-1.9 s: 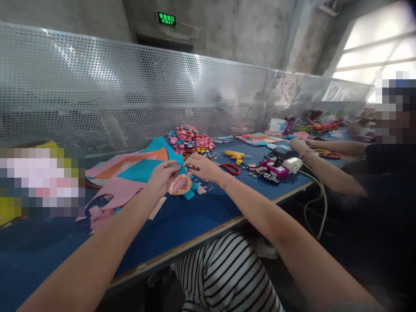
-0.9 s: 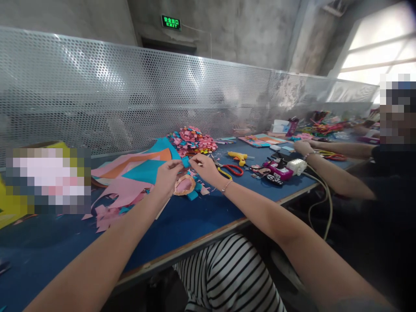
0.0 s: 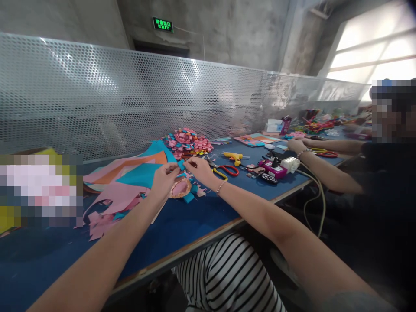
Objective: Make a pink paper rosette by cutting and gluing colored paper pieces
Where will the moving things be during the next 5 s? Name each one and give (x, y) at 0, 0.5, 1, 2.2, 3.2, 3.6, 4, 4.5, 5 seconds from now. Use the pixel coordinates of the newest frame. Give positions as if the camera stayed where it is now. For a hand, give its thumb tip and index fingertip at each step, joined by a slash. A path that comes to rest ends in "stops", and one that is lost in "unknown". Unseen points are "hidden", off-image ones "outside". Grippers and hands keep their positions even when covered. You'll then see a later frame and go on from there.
yellow hot glue gun: (234, 157) (234, 157) (234, 157) (234, 157) (233, 156) (220, 154) (201, 151) stops
right hand: (184, 163)/(186, 169) (180, 168)/(185, 167) (183, 165)/(186, 163) (183, 166)/(187, 165) (231, 161)/(237, 157) unknown

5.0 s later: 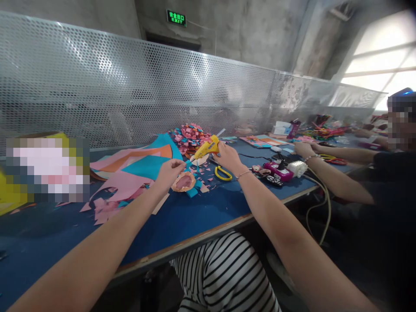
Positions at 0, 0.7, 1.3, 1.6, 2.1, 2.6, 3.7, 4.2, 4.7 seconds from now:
yellow hot glue gun: (207, 147) (233, 154) (238, 156) stops
pink and peach paper rosette: (184, 182) (184, 182) (184, 182) (184, 182) (186, 181) (189, 163) (186, 153) stops
small teal paper strip: (188, 164) (183, 159) (187, 158) (188, 157) (203, 148) (212, 146) hidden hidden hidden
left hand: (188, 164)/(185, 166) (184, 159)/(181, 162) (190, 162)/(186, 163) (192, 163)/(187, 164) (184, 179)/(184, 178) (184, 159)/(176, 158) (181, 159)/(172, 158) stops
right hand: (214, 154)/(215, 147) (234, 154)/(235, 149) (189, 164)/(193, 162) (190, 162)/(194, 160) (204, 151)/(208, 152) (211, 148)/(217, 149) (198, 156)/(199, 152) (196, 159)/(198, 154) (195, 159)/(197, 154)

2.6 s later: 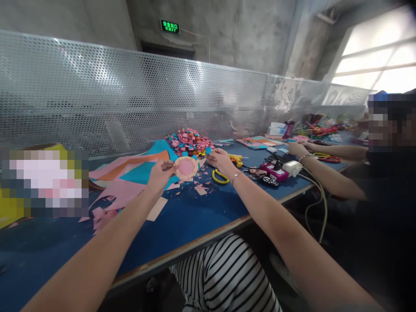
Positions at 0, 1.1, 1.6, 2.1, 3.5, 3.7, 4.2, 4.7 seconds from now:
pink and peach paper rosette: (186, 168) (183, 159) (183, 160) (182, 159) (184, 158) (185, 158) (211, 138) (192, 185)
small teal paper strip: (209, 151) hidden hidden hidden (189, 166) (189, 167) hidden hidden
left hand: (181, 165)/(173, 164) (178, 165)/(170, 165) (181, 165)/(169, 165) (180, 165)/(168, 164) (179, 166)/(172, 169) (180, 166)/(173, 167) (156, 159)/(163, 159) (161, 162)/(163, 163)
right hand: (208, 153)/(214, 153) (195, 161)/(196, 158) (193, 164)/(195, 159) (192, 164)/(194, 160) (194, 165)/(192, 165) (193, 166)/(191, 165) (207, 148)/(205, 148) (202, 179)/(201, 179)

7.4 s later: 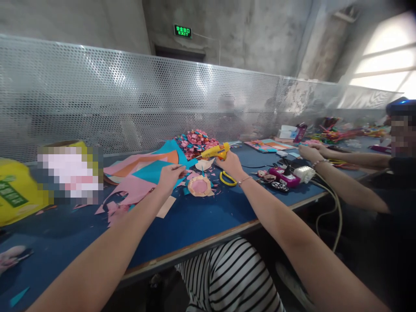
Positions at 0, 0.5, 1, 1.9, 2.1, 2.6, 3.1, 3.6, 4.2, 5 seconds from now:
yellow hot glue gun: (216, 151) (215, 151) (214, 153) (214, 152) (213, 152) (233, 148) (244, 161) stops
small teal paper strip: (190, 165) (189, 165) (190, 164) (189, 164) (189, 164) (190, 165) (189, 164) (192, 156) (193, 159) (191, 162)
right hand: (218, 157)/(221, 154) (218, 159)/(219, 156) (218, 160)/(219, 157) (218, 160)/(219, 157) (218, 160)/(219, 158) (227, 157)/(235, 153) (216, 158)/(212, 154) (198, 167)/(188, 162) (197, 164)/(193, 164) (194, 166)/(194, 168)

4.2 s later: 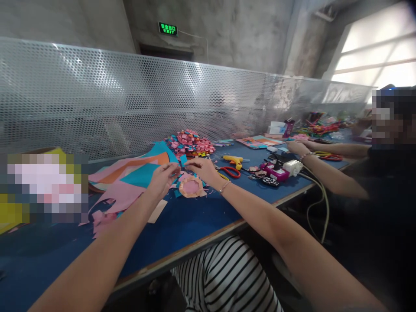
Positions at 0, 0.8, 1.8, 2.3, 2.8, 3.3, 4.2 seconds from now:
left hand: (180, 165)/(177, 166) (182, 170)/(179, 169) (185, 169)/(184, 169) (185, 169)/(185, 168) (186, 167)/(182, 168) (189, 170)/(185, 173) (190, 171)/(185, 173)
right hand: (188, 166)/(184, 166) (185, 168)/(185, 170) (185, 168)/(191, 171) (185, 168)/(188, 166) stops

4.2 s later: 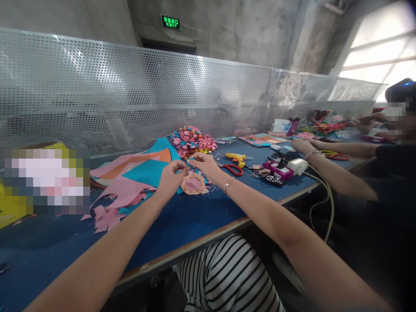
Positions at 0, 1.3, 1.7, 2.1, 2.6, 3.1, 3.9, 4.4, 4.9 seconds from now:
yellow hot glue gun: (237, 158) (237, 158) (234, 156) (234, 156) (224, 139) (206, 146) (205, 147) (204, 150) (219, 141)
right hand: (187, 162)/(190, 162) (210, 155)/(210, 159) (233, 161)/(243, 156) (232, 161)/(241, 158) (222, 151)/(227, 145) (212, 154)/(215, 146) (213, 155)/(214, 148) (213, 157)/(212, 150) (219, 153)/(223, 146)

